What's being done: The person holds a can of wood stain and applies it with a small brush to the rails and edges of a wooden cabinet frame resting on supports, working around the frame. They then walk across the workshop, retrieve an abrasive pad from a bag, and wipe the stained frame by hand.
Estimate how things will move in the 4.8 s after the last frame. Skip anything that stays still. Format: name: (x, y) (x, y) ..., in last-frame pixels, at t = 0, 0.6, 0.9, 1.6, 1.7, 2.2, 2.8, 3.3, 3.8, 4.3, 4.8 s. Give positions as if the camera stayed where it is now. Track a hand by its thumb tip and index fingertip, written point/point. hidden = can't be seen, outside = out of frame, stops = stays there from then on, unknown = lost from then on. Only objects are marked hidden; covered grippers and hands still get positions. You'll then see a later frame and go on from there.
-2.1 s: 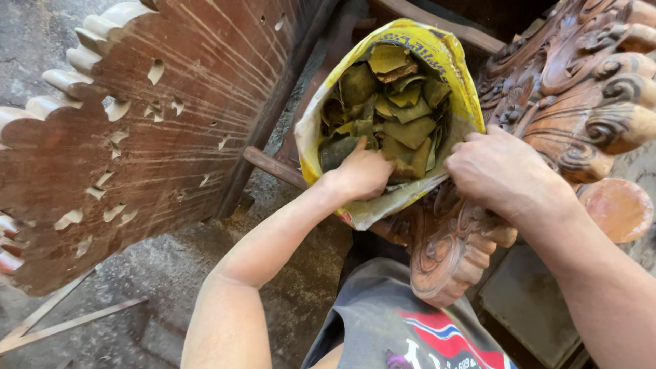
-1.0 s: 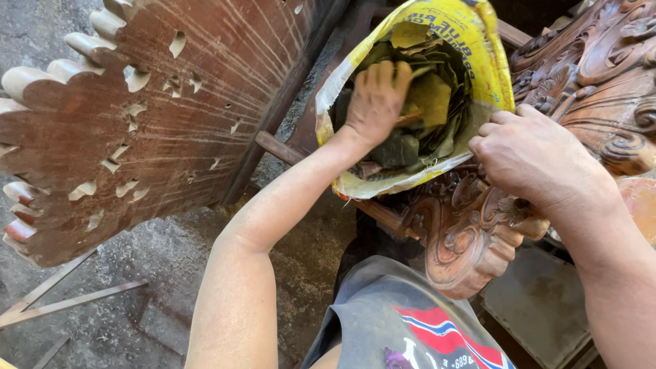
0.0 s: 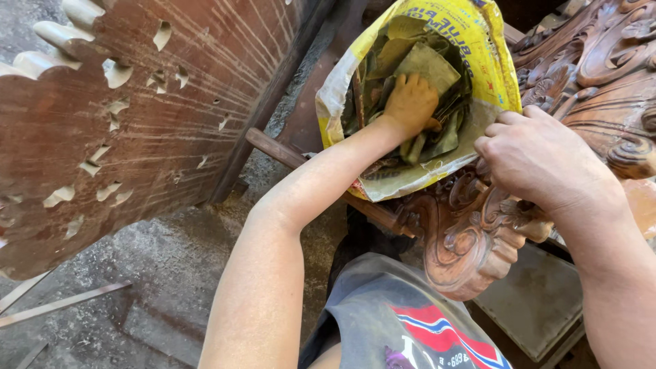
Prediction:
yellow printed sack of sandpaper scraps: (418, 97) (419, 95) (416, 93) (413, 94) (413, 93) (418, 89) (510, 2) stops
folded maroon sandpaper with pale backing: hidden hidden hidden (387, 80) (389, 76) (400, 54) (425, 167) (444, 142) (496, 180) (481, 191) (468, 185)
left hand: (440, 127)/(430, 100) (433, 100)/(441, 90) (421, 73)/(415, 67) (380, 70)/(379, 36) (382, 70)/(385, 26) (388, 84)/(387, 95) (413, 177)/(427, 154) (432, 153)/(428, 139) (519, 82)/(516, 47) outside (499, 0)/(494, 4)
right hand: (496, 163)/(493, 156) (500, 162)/(497, 157) (500, 162)/(496, 155) (497, 158)/(494, 152) (497, 156)/(494, 151) (499, 145)/(493, 142) (442, 177)/(441, 152) (445, 162)/(451, 155) (494, 191)/(495, 173) (485, 211)/(495, 178) (476, 198)/(484, 181)

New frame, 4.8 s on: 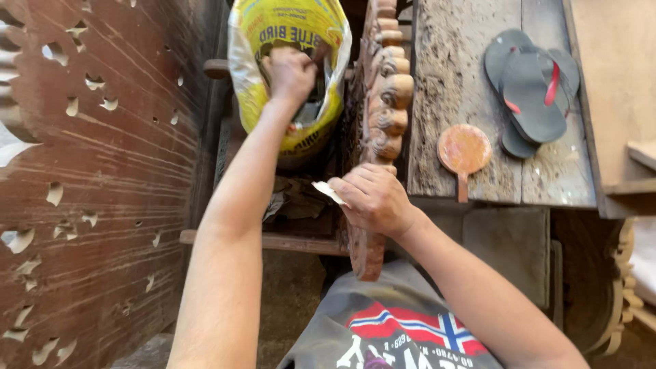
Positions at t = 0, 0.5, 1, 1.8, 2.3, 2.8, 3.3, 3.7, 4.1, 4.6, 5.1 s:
folded maroon sandpaper with pale backing: (329, 193) (452, 257) (578, 212) (461, 282) outside outside outside outside outside outside outside
square maroon sandpaper piece: hidden (392, 141) (526, 166) (526, 166) hidden hidden hidden hidden hidden hidden hidden
left hand: (310, 65)/(309, 69) (365, 167)/(360, 176) (501, 183)/(485, 164) (454, 305)/(450, 301) outside outside outside outside outside outside outside
right hand: (344, 199)/(333, 184) (442, 260)/(435, 254) (586, 205)/(584, 197) (469, 270)/(450, 273) outside outside outside outside outside outside outside

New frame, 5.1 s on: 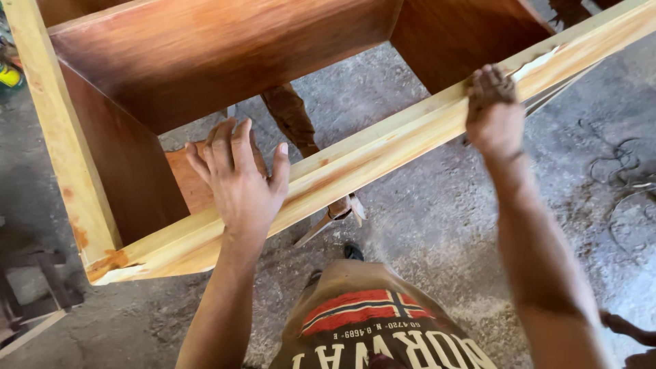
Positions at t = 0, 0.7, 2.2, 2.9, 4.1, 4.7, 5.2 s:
folded maroon sandpaper with pale backing: (486, 88) (505, 74) (562, 60) (530, 65) (397, 135) (307, 242) (322, 241)
left hand: (282, 147)/(247, 123) (285, 147)/(245, 125) (267, 149)/(230, 134) (260, 148)/(224, 134) (267, 147)/(232, 129) (294, 226)/(274, 181) (329, 240)/(330, 216)
right hand: (446, 113)/(443, 91) (467, 87)/(459, 85) (548, 52)/(541, 51) (490, 82)/(484, 83) (440, 130)/(429, 106) (316, 251)/(312, 249) (373, 213)/(368, 198)

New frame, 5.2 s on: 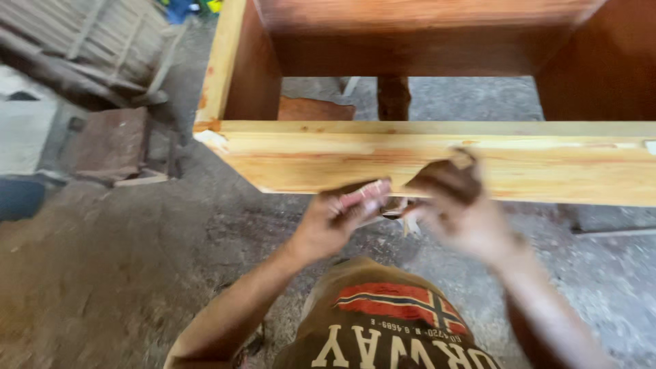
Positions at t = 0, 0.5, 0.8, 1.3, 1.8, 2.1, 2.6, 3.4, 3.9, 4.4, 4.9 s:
folded maroon sandpaper with pale backing: (361, 197) (445, 128) (269, 129) (282, 132) (352, 136) (354, 136) (322, 133) (532, 60) (648, 20) outside outside
left hand: (367, 199)/(378, 180) (443, 154)/(442, 123) (309, 137)/(316, 125) (308, 141)/(327, 132) (381, 144)/(383, 122) (386, 152)/(397, 137) (336, 143)/(346, 127) (579, 128)/(580, 76) (563, 80)/(541, 46) (549, 80)/(529, 53) (553, 83)/(531, 57)
right hand: (418, 199)/(420, 184) (510, 96)/(521, 99) (513, 98)/(518, 95) (523, 100)/(522, 99) (522, 101)/(517, 99) (523, 101)/(518, 99) (531, 99)/(524, 97) outside (655, 13)/(642, 15) outside outside

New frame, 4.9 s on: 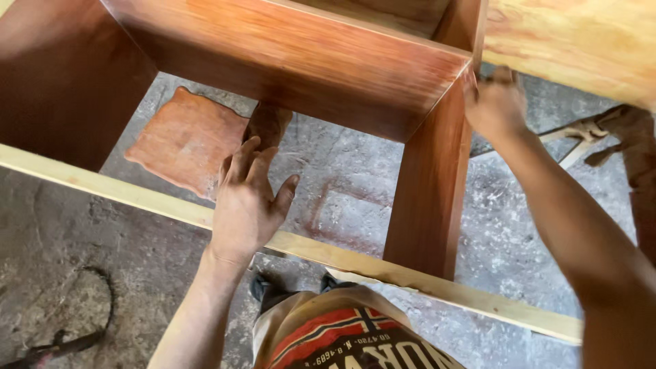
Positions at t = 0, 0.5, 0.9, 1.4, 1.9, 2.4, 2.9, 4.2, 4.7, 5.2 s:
folded maroon sandpaper with pale backing: (472, 79) (460, 123) (492, 132) (467, 76) (448, 118) (471, 54) (463, 80) (447, 185) (434, 252) (458, 142)
left hand: (293, 180)/(270, 147) (303, 180)/(282, 151) (308, 178)/(283, 145) (288, 170)/(257, 144) (284, 170)/(247, 154) (275, 170)/(243, 149) (275, 170)/(242, 150) (270, 168)/(243, 152) (275, 164)/(256, 159) unknown
right hand: (467, 92)/(478, 101) (471, 127)/(468, 127) (498, 137)/(491, 128) (469, 88)/(466, 86) (467, 104)/(467, 109) (474, 68)/(466, 69) (470, 79)/(467, 84) (458, 197)/(441, 195) (449, 234)/(434, 234) (467, 163)/(456, 159)

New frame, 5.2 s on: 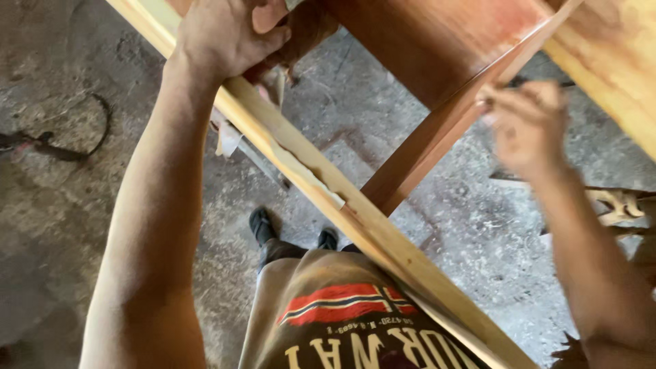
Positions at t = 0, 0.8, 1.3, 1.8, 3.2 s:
folded maroon sandpaper with pale backing: (484, 99) (551, 7) (478, 96) (372, 222) outside
right hand: (480, 126)/(472, 119) (560, 24)/(554, 14) (497, 50)/(498, 44) (380, 224)/(385, 213) (417, 156)/(427, 164)

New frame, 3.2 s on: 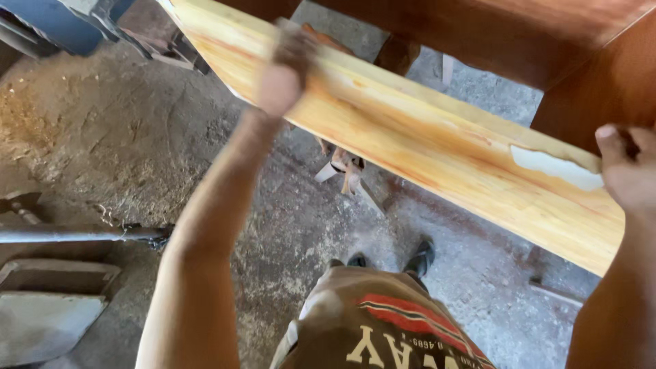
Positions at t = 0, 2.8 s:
folded maroon sandpaper with pale backing: (294, 41) (244, 23)
left hand: (309, 64)/(320, 52) (263, 46)/(268, 34)
right hand: (603, 129)/(610, 135) (498, 64)/(495, 66)

